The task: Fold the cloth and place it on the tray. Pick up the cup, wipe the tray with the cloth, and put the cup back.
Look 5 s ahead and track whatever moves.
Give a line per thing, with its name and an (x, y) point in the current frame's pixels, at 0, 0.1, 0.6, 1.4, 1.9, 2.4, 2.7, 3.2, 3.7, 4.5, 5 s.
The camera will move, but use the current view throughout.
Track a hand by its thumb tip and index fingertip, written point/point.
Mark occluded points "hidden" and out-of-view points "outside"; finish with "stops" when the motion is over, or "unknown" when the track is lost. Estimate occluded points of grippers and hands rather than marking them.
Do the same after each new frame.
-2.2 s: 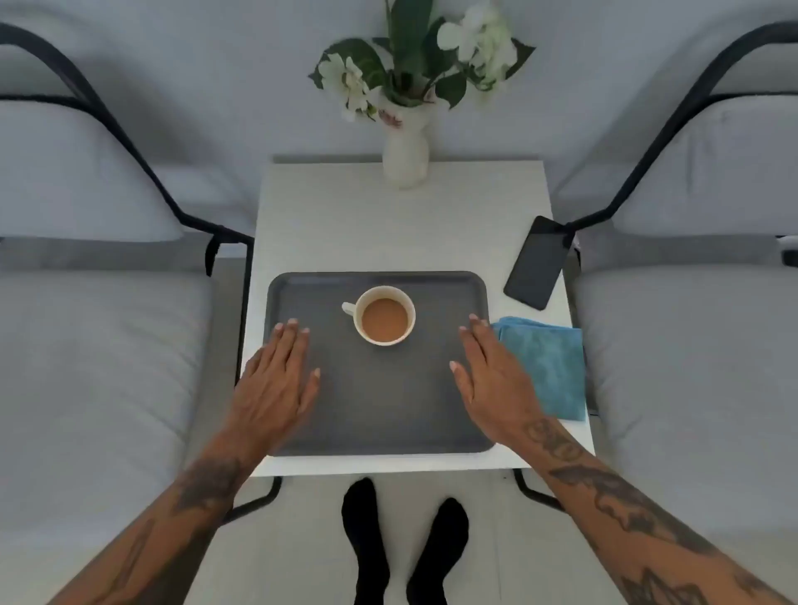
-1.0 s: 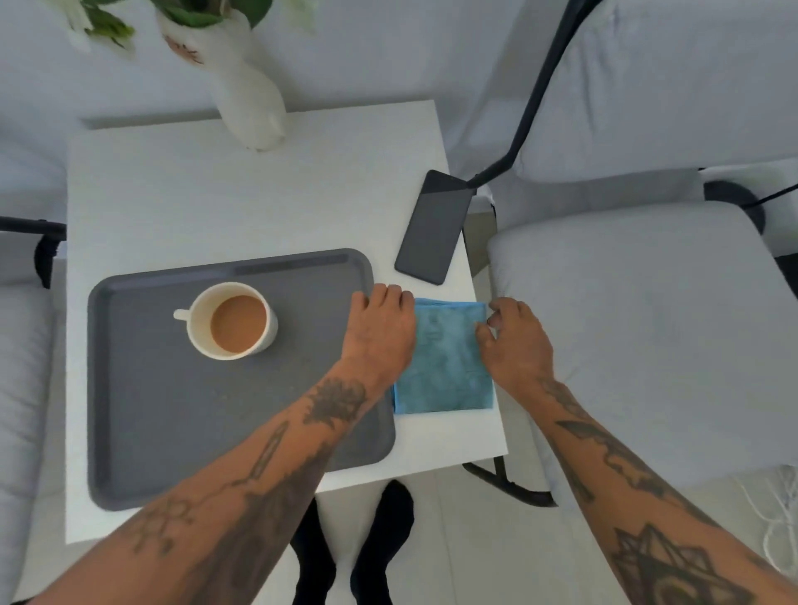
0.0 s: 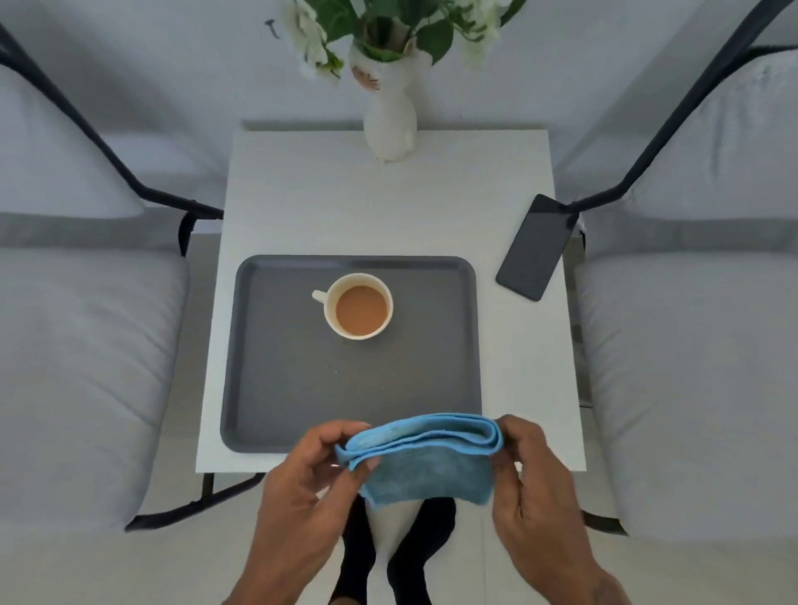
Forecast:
blue folded cloth: (423, 457) (381, 455) (345, 415) (344, 396) (344, 396) (344, 396) (344, 396) (335, 395) (346, 393) (355, 390) (355, 388)
white cup of coffee: (358, 307) (358, 307) (358, 307) (359, 306) (351, 332) (360, 386) (354, 386) (360, 389) (370, 386) (418, 281) (434, 280)
left hand: (375, 458)/(368, 434) (338, 450)/(336, 428) (325, 388)/(326, 375) (351, 347)/(345, 271) (342, 375)/(338, 289) (350, 429)/(338, 337) (329, 444)/(325, 425) (340, 449)/(338, 416) (336, 448)/(336, 413) (371, 421)/(359, 373) (371, 419)/(360, 373)
right hand: (494, 438)/(477, 430) (461, 434)/(446, 432) (411, 396)/(410, 388) (356, 342)/(385, 273) (347, 372)/(371, 299) (350, 424)/(375, 353) (350, 428)/(343, 343) (334, 415)/(371, 349) (369, 427)/(357, 349) (405, 316)/(429, 243) (437, 316)/(474, 271)

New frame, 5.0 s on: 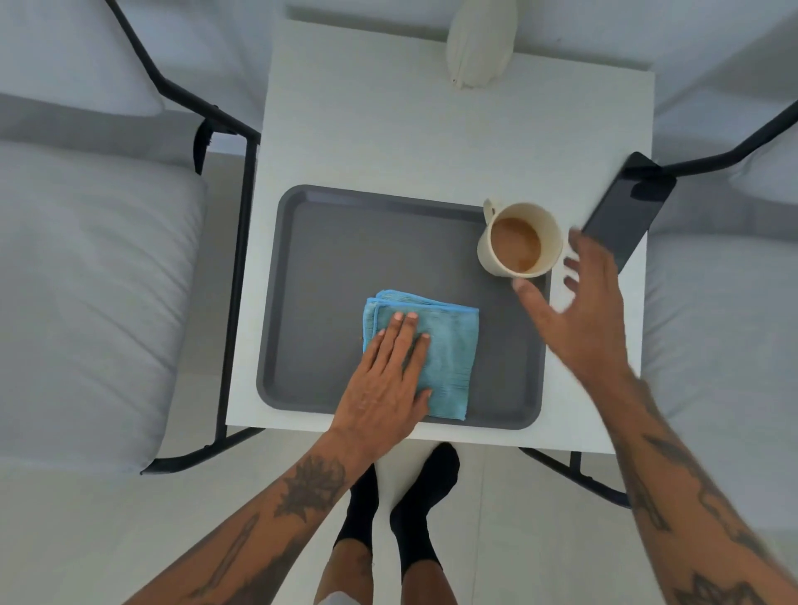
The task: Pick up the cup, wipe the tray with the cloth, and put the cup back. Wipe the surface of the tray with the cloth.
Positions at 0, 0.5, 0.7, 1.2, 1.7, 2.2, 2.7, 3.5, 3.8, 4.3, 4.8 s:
blue folded cloth: (421, 354) (366, 346) (333, 328) (352, 321) (446, 330) (367, 330) (398, 312) (370, 257) (328, 295) (433, 357) (340, 296)
left hand: (423, 386)/(413, 336) (385, 365)/(368, 310) (350, 349)/(330, 291) (372, 340)/(346, 285) (463, 355)/(454, 300) (395, 354)/(375, 300) (425, 338)/(417, 287) (406, 284)/(393, 233) (366, 323)/(344, 268) (459, 383)/(455, 330) (382, 320)/(361, 265)
right hand: (521, 283)/(571, 237) (482, 365)/(497, 330) (485, 365)/(497, 328) (500, 366)/(526, 326) (500, 364)/(525, 324) (500, 364)/(523, 323) (503, 365)/(524, 324) (502, 365)/(523, 323) (497, 366)/(518, 323) (502, 364)/(519, 323) (504, 364)/(524, 324)

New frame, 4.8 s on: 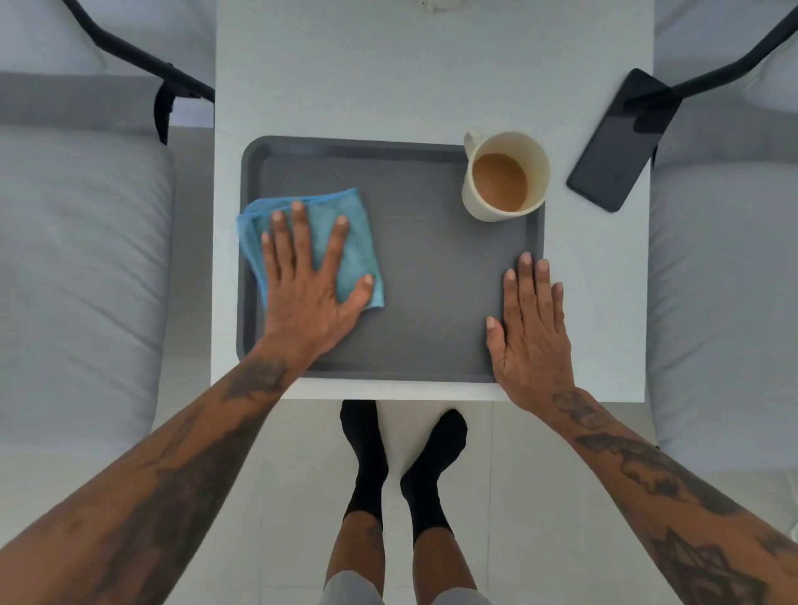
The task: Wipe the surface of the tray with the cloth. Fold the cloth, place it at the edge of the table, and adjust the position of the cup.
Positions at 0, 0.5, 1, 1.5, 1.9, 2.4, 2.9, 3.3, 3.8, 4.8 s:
blue folded cloth: (312, 251) (337, 301) (417, 275) (324, 265) (397, 283) (397, 285) (481, 333) (622, 345) (600, 306) (600, 310)
white cup of coffee: (506, 177) (506, 177) (506, 177) (506, 177) (506, 177) (506, 177) (506, 177) (506, 177) (506, 177) (508, 135)
left hand: (365, 278)/(337, 220) (374, 333)/(362, 274) (458, 309)/(449, 247) (374, 295)/(349, 236) (439, 316)/(423, 255) (364, 245)/(358, 222) (421, 335)/(423, 307) (580, 331)/(586, 313) (532, 240)/(527, 226) (493, 191)/(489, 94)
right hand: (499, 315)/(518, 271) (499, 315)/(520, 271) (498, 316)/(519, 271) (498, 315)/(519, 271) (497, 316)/(518, 270) (439, 246)/(453, 243) (554, 339)/(560, 324) (694, 336)/(700, 323) (646, 272)/(666, 255) (496, 185)/(540, 107)

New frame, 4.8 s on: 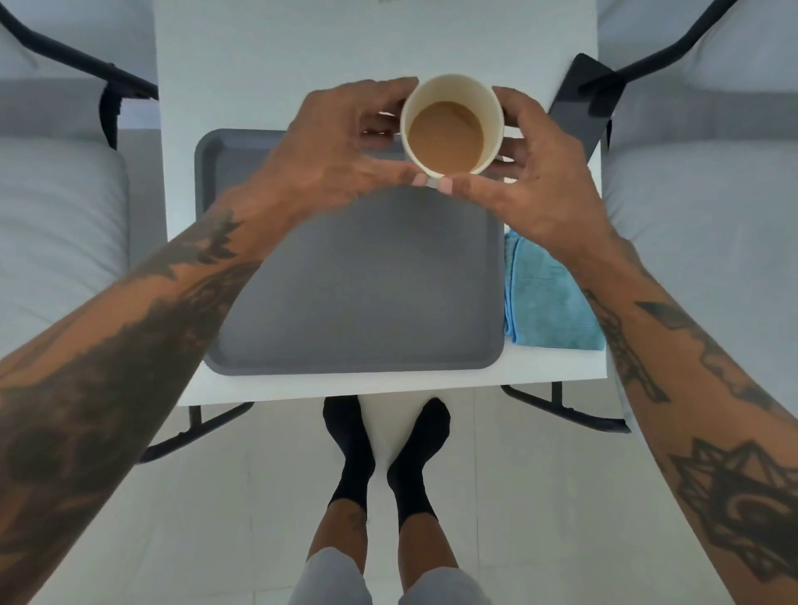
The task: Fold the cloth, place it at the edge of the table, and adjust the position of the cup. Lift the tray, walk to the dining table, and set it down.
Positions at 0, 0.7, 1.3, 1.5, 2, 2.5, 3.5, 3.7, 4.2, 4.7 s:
white cup of coffee: (450, 127) (340, 233) (344, 242) (344, 241) (343, 240) (343, 240) hidden hidden hidden hidden
gray plastic tray: (352, 250) (352, 250) (352, 250) (352, 250) (352, 250) (353, 251) (29, 33) hidden hidden hidden
left hand: (436, 184)/(427, 87) (315, 287)/(304, 203) (316, 289)/(309, 209) (317, 288)/(309, 209) (282, 254)/(260, 200) (260, 288)/(215, 246) unknown
right hand: (439, 177)/(479, 98) (327, 283)/(361, 203) (326, 288)/(364, 215) (328, 284)/(368, 210) (378, 272)/(414, 210) (473, 277)/(500, 245) unknown

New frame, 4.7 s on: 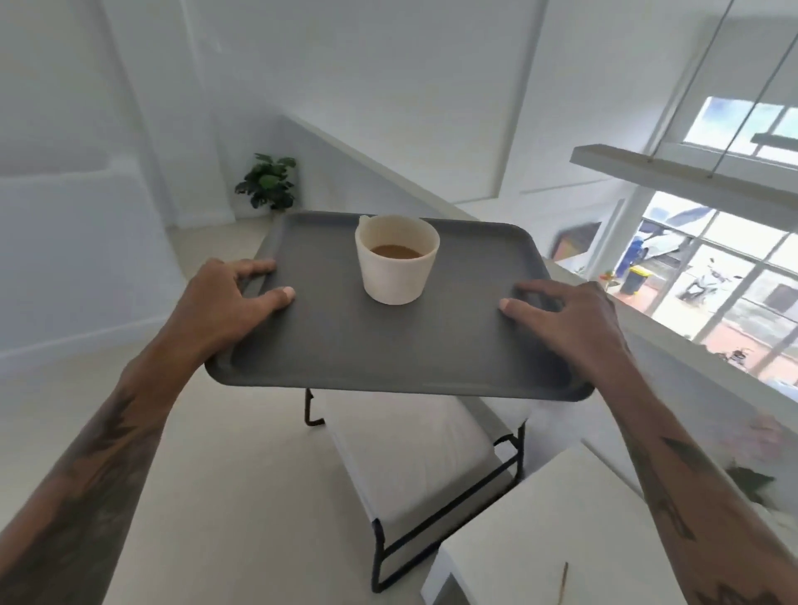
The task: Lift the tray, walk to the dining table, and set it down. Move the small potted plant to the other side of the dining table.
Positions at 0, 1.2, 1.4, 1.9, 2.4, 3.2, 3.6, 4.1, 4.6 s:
gray plastic tray: (403, 299) outside hidden hidden hidden hidden hidden hidden hidden
right hand: (502, 297)/(516, 280) outside outside unknown

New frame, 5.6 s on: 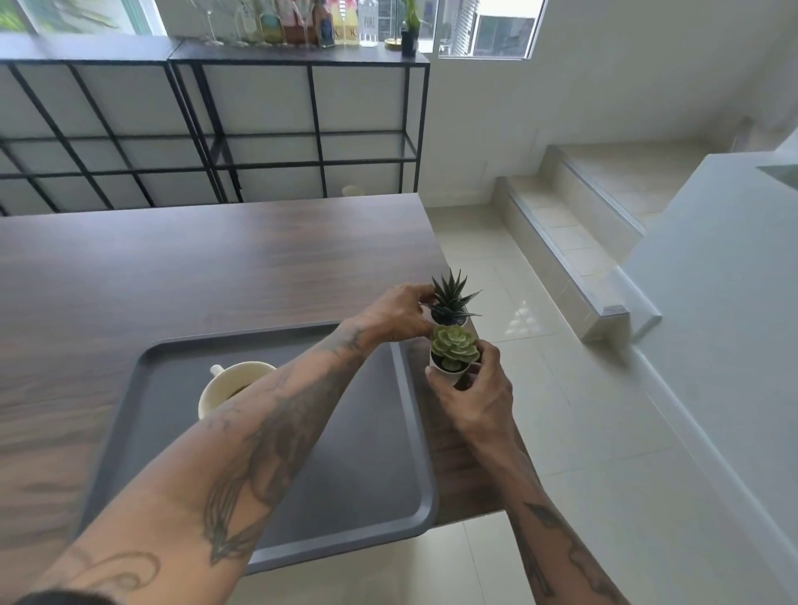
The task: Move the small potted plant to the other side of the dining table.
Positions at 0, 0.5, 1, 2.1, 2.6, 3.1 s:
spiky dark succulent in white pot: (450, 306) (223, 224) outside outside hidden hidden
green rosette succulent in white pot: (453, 353) (338, 234) outside outside stops
left hand: (450, 332)/(445, 304) (242, 267)/(238, 227) outside outside (132, 239)/(131, 214) (163, 273)/(153, 257)
right hand: (426, 368)/(466, 339) (307, 264)/(352, 225) outside outside (239, 252)/(268, 223) (315, 277)/(344, 254)

